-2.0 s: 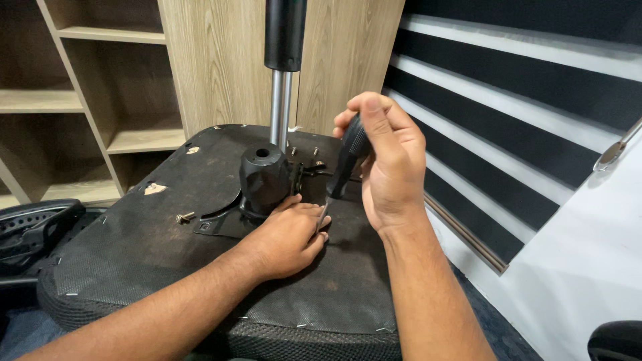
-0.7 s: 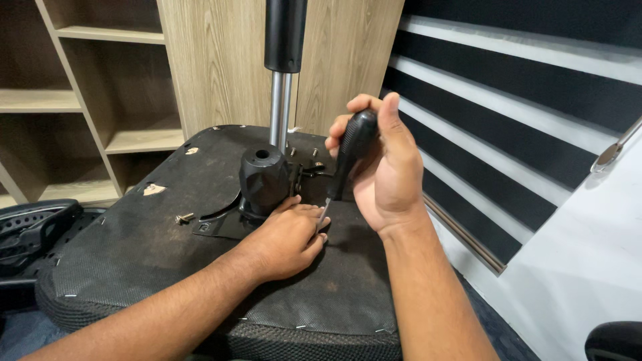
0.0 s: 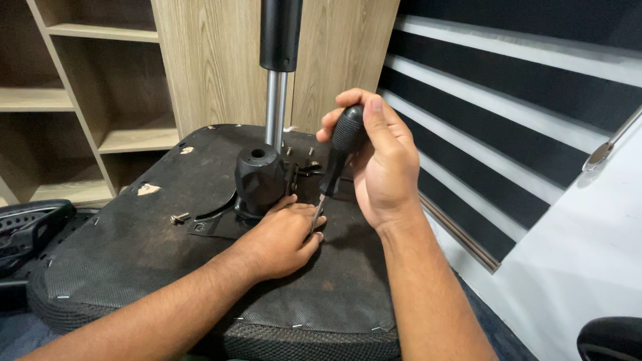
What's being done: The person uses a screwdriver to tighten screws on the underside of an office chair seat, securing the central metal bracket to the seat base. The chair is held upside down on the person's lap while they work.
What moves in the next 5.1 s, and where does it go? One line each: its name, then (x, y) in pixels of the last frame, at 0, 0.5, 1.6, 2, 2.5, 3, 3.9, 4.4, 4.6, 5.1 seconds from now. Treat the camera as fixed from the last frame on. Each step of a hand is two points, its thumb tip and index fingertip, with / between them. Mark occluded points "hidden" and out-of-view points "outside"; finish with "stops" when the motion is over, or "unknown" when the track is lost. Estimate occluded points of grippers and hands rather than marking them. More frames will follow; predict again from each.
right hand: (376, 97)/(339, 102) (378, 102)/(349, 103) (353, 100)/(339, 100) (342, 104)/(333, 96) (369, 100)/(332, 97) (343, 109)/(334, 103) (377, 102)/(341, 99) (348, 105)/(333, 104) (378, 104)/(341, 102) (353, 102)/(336, 102)

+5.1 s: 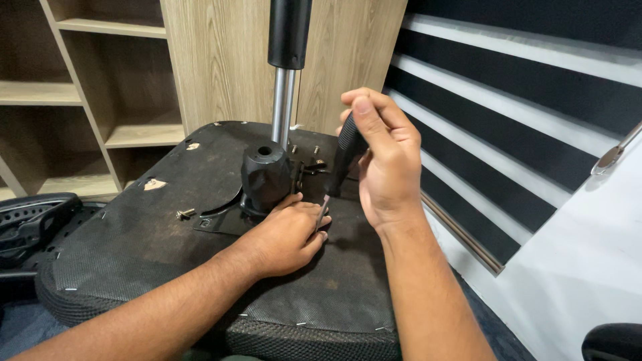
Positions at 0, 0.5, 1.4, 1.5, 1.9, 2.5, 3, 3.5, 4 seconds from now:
right hand: (363, 100)/(345, 99) (371, 98)/(347, 102) (383, 102)/(350, 104) (388, 96)/(351, 102) (357, 102)/(347, 101) (356, 104)/(345, 106) (389, 99)/(350, 102) (382, 108)/(355, 102) (364, 102)/(346, 103)

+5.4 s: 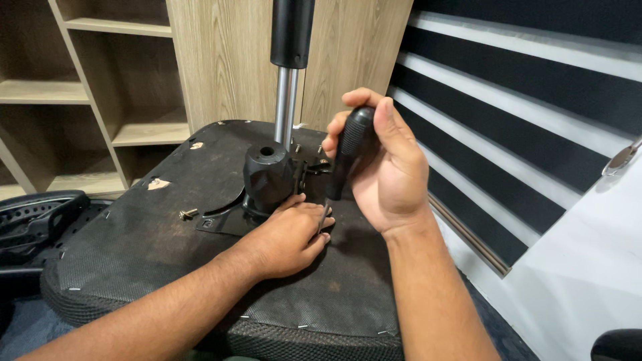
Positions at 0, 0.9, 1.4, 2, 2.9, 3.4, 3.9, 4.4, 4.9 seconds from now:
black-handled screwdriver: (345, 160) (345, 164) (345, 163) (351, 162) (353, 169) (379, 162) (441, 136) (439, 188) (447, 209)
black office chair seat with metal bracket and gas lift: (243, 214) (243, 214) (243, 214) (243, 214) (243, 214) (243, 214) (243, 214) (268, 228) (273, 219)
left hand: (325, 237)/(329, 222) (327, 240)/(330, 226) (327, 240)/(329, 226) (329, 241)/(334, 224) (325, 247)/(337, 222) (312, 257)/(325, 204) (220, 227)/(208, 184) (208, 228)/(205, 222) (214, 205)/(217, 193)
right hand: (391, 98)/(348, 101) (379, 103)/(347, 109) (383, 106)/(350, 100) (373, 108)/(358, 102) (392, 112)/(356, 109) (446, 83)/(395, 100) (409, 130)/(413, 136) (413, 188)/(426, 171) (418, 196)/(427, 178)

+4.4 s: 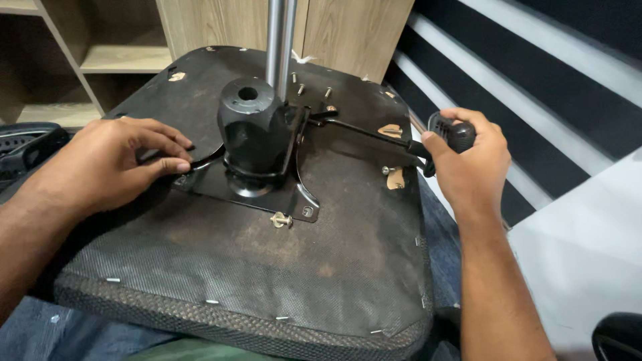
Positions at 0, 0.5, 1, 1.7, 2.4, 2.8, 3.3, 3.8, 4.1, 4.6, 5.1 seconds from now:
black-handled screwdriver: (458, 138) (463, 164) (456, 192) (433, 200) (446, 135) (436, 152) (420, 171) (380, 198) (300, 223) (275, 250) (289, 141)
black office chair seat with metal bracket and gas lift: (256, 172) (263, 162) (256, 157) (249, 171) (269, 140) (262, 131) (270, 126) (239, 121) (213, 116) (210, 107) (190, 103)
left hand: (186, 168)/(182, 161) (194, 142)/(199, 128) (178, 124)/(173, 114) (140, 118)/(140, 107) (187, 190)/(128, 149) (153, 153)/(129, 118) (189, 100)/(179, 81) (205, 136)/(167, 107) (146, 113)/(105, 102) (150, 122)/(89, 89) (146, 97)/(84, 48)
right hand: (427, 136)/(446, 116) (432, 147)/(445, 126) (427, 163)/(431, 178) (394, 195)/(416, 217) (419, 149)/(432, 145) (410, 167)/(431, 166) (395, 184)/(417, 183) (347, 210)/(359, 203) (260, 234)/(279, 223) (219, 247)/(234, 235) (262, 164)/(273, 163)

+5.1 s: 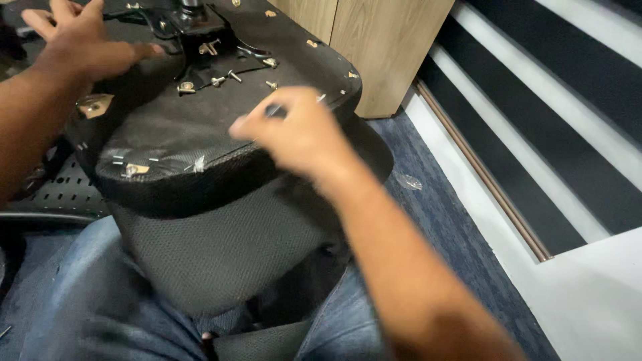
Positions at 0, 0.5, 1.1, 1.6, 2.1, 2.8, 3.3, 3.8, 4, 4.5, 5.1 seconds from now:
black-handled screwdriver: (277, 112) (376, 72) (427, 161) (433, 181) (437, 179) (421, 218) (405, 243) (415, 243) (425, 231) (398, 116) (320, 28)
black office chair seat with metal bracket and gas lift: (206, 68) (219, 77) (242, 95) (238, 98) (238, 103) (226, 95) (224, 95) (224, 98) (223, 91) (196, 86) (196, 86)
left hand: (155, 55)/outside (161, 62)/(115, 22) (203, 79)/(177, 38) (208, 85)/(181, 45) (120, 105)/(91, 50) (130, 99)/(144, 117) (118, 89)/(128, 105) (115, 101)/(126, 122) (112, 95)/(108, 105) (269, 164)/(290, 143) (290, 130)/(294, 84)
right hand: (243, 134)/(257, 135) (352, 89)/(380, 68) (375, 150)/(400, 156) (379, 166)/(400, 176) (381, 164)/(403, 170) (374, 172)/(394, 176) (356, 193)/(370, 203) (362, 205)/(373, 213) (362, 197)/(377, 207) (367, 66)/(386, 47) outside

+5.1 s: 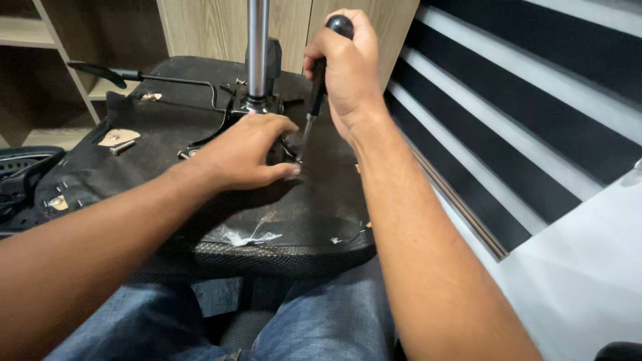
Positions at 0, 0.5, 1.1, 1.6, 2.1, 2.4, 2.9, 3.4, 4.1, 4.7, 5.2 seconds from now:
black-handled screwdriver: (317, 90) (316, 88) (309, 73) (313, 84) (306, 85) (305, 85) (296, 66) (301, 80) (316, 88) (323, 91) (315, 107)
black office chair seat with metal bracket and gas lift: (233, 148) (233, 148) (233, 148) (233, 148) (226, 150) (223, 146) (228, 149) (241, 157) (230, 167) (222, 158) (222, 158)
left hand: (294, 172)/(290, 133) (295, 167)/(296, 153) (298, 166)/(302, 149) (293, 170)/(296, 159) (294, 172)/(297, 163) (287, 181)/(288, 171) (283, 187)/(286, 176) (152, 114)/(107, 95) (96, 160)/(60, 195) (292, 183)/(285, 137) (303, 179)/(307, 164)
right hand: (318, 36)/(327, 28) (309, 3)/(322, 22) outside/(304, 11) outside/(317, 12) (290, 2)/(305, 18) outside/(311, 17) outside/(286, 18) outside/(301, 17) (309, 2)/(314, 17) outside/(319, 17) (345, 13)/(332, 31)

